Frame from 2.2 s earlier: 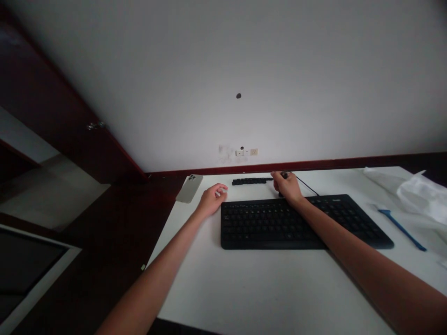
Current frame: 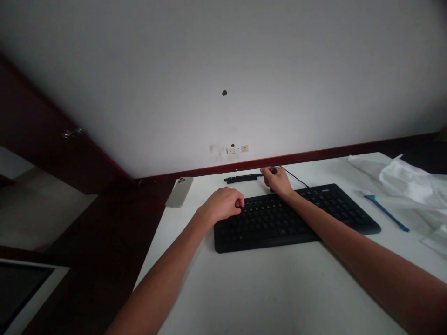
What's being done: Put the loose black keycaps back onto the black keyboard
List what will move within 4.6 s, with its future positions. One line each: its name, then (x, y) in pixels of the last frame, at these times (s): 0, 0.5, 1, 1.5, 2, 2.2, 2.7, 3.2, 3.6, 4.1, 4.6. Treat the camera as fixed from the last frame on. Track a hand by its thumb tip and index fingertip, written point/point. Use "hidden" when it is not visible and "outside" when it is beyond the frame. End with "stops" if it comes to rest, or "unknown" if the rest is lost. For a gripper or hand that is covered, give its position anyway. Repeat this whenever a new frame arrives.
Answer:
small black keycap puller tool: (273, 178) (273, 178) (273, 178) (273, 178) (245, 186) (242, 189) (239, 194) (240, 195) (282, 173) stops
left hand: (237, 210)/(243, 210) (237, 210)/(243, 212) (240, 213)/(242, 210) (221, 176)/(211, 190) (219, 181)/(217, 182) (218, 180)/(217, 182) (219, 182)/(218, 184) (218, 183)/(218, 184) (221, 181)/(218, 183) (226, 185)/(227, 181) (228, 187)/(229, 184)
right hand: (261, 168)/(268, 180) (261, 169)/(267, 180) (261, 169)/(267, 180) (261, 169)/(273, 177) (228, 185)/(244, 193) (225, 187)/(240, 196) (223, 193)/(237, 206) (223, 193)/(238, 204) (272, 158)/(287, 166) (275, 160)/(285, 166) (276, 160)/(285, 166)

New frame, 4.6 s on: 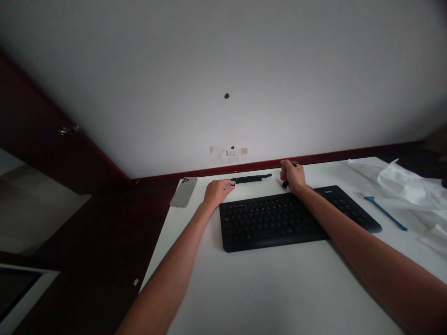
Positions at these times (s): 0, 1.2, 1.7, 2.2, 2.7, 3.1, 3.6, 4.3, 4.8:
small black keycap puller tool: (289, 176) hidden (289, 175) (289, 174) (290, 174) (290, 174) (289, 174) (283, 173) (257, 189)
black keycap: (232, 184) (249, 202) (249, 203) (249, 206) (248, 205) (249, 207) (250, 207) (252, 211) hidden
left hand: (234, 188)/(234, 185) (255, 207)/(257, 206) (253, 209)/(255, 208) (251, 209)/(255, 209) (252, 209)/(256, 210) (251, 210)/(255, 210) (253, 211)/(256, 210) (228, 178)/(218, 190) (226, 180)/(219, 190)

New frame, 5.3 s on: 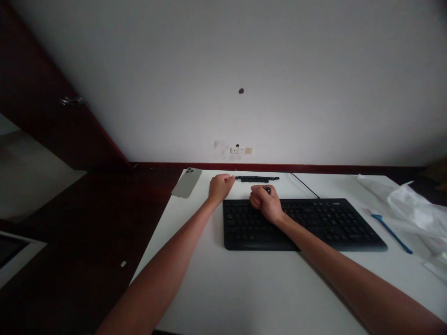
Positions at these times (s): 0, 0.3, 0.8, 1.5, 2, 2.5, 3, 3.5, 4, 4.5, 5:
small black keycap puller tool: (267, 192) (267, 195) (298, 185) (312, 190) stops
black keycap: hidden hidden (244, 180) (244, 180) (235, 184) (253, 193) (258, 206) stops
left hand: (233, 177)/(225, 186) (233, 177)/(225, 186) (233, 176)/(225, 186) (239, 186)/(245, 179) (237, 186)/(240, 186) (257, 196)/(262, 196) (263, 211)/(266, 211) stops
right hand: (251, 186)/(263, 200) (249, 188)/(262, 204) (291, 168)/(303, 182) (307, 171)/(319, 185) stops

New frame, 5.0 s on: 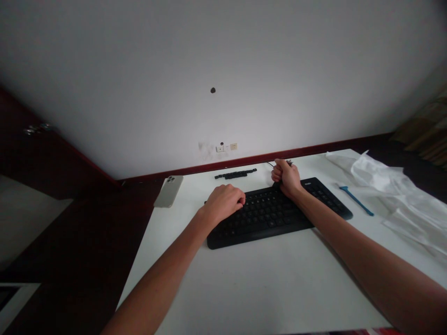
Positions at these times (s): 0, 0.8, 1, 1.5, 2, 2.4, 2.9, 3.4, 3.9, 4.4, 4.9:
small black keycap puller tool: (281, 177) (281, 177) (282, 178) (281, 177) (281, 177) (281, 177) (281, 177) (282, 177) (270, 181) (248, 184) (244, 187)
left hand: (240, 203)/(242, 206) (242, 202)/(241, 204) (242, 202)/(241, 203) (241, 199)/(242, 201) (243, 205)/(245, 204) (242, 202)/(244, 203) (243, 205)/(244, 206) (244, 203)/(243, 203) (217, 174)/(206, 187) stops
right hand: (272, 159)/(285, 170) (272, 160)/(286, 169) (273, 160)/(286, 169) (272, 160)/(286, 169) (273, 159)/(285, 169) (273, 160)/(285, 169) (273, 160)/(284, 169) (273, 160)/(285, 169) (263, 164)/(277, 176) (231, 181)/(248, 193) (227, 185)/(243, 198)

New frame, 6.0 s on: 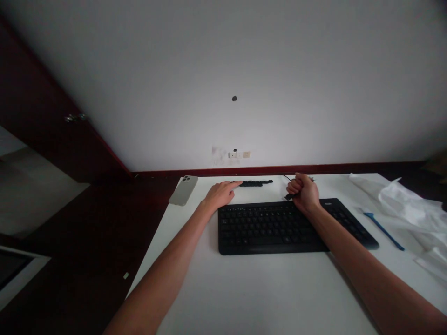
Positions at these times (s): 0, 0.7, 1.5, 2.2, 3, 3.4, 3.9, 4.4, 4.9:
black keycap: (242, 185) (233, 194) (256, 210) (258, 212) (257, 213) (258, 213) (256, 212) (258, 213) (260, 214)
left hand: (231, 191)/(242, 182) (232, 195)/(236, 195) (264, 214)/(265, 214) (265, 215)/(266, 216) (262, 214)/(265, 216) (264, 215)/(265, 216) (262, 214)/(264, 215) (261, 214)/(265, 214) (265, 216)/(267, 213)

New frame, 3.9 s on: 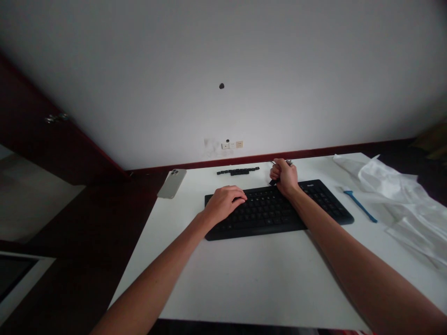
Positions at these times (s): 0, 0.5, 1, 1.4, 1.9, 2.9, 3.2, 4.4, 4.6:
small black keycap puller tool: (279, 175) (279, 176) (278, 175) (279, 176) (279, 176) (279, 175) (273, 178) (248, 181) (248, 180)
left hand: (245, 200)/(248, 202) (245, 200)/(249, 200) (249, 202)/(251, 199) (248, 202)/(250, 201) (248, 201)/(250, 202) (226, 180)/(219, 189) (215, 176)/(204, 187) (218, 179)/(208, 189) (217, 180)/(208, 190)
right hand: (272, 159)/(285, 169) (272, 160)/(284, 168) (272, 159)/(284, 169) (272, 159)/(284, 168) (272, 160)/(283, 168) (273, 160)/(286, 169) (270, 161)/(283, 172) (232, 180)/(249, 191) (232, 180)/(249, 190)

